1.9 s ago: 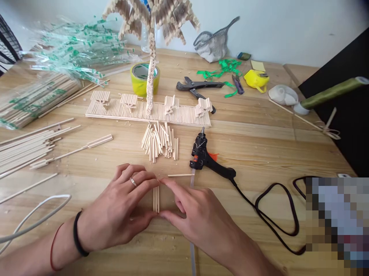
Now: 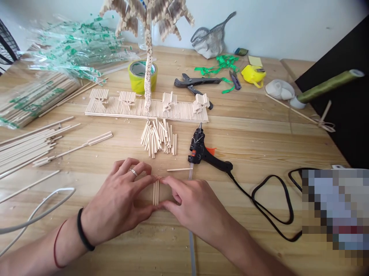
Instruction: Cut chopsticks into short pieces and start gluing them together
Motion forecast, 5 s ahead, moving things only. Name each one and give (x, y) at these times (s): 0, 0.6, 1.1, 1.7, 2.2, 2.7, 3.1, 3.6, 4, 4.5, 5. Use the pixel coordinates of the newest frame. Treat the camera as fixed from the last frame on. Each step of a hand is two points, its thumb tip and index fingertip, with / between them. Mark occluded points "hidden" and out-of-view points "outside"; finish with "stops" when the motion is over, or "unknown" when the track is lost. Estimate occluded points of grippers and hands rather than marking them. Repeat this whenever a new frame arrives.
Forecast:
row of three short chopstick pieces: (156, 192) (156, 194) (154, 190) (152, 184) (149, 187) (149, 187) (149, 187) (149, 187) (149, 187) (148, 183) (150, 182)
single short chopstick piece: (179, 169) (175, 172) (164, 178) (161, 182) (158, 172) (158, 182) (155, 177) (156, 183) (159, 186) (161, 179) (161, 179)
left hand: (158, 199)/(159, 183) (155, 203)/(161, 176) (155, 199)/(158, 175) (156, 194)/(150, 171) (153, 188)/(150, 168) (143, 176)/(147, 185) (140, 171)/(144, 178) (141, 174)/(148, 181) (144, 179)/(149, 186) (153, 192)/(149, 170) (151, 192)/(149, 168)
right hand: (164, 204)/(158, 188) (182, 171)/(179, 179) (170, 184)/(167, 185) (166, 183)/(162, 187) (166, 180)/(170, 181) (168, 179)/(186, 184) (181, 169)/(194, 176) (195, 162)/(186, 158) (178, 175)/(173, 175) (175, 175)/(169, 177) (207, 160)/(203, 149)

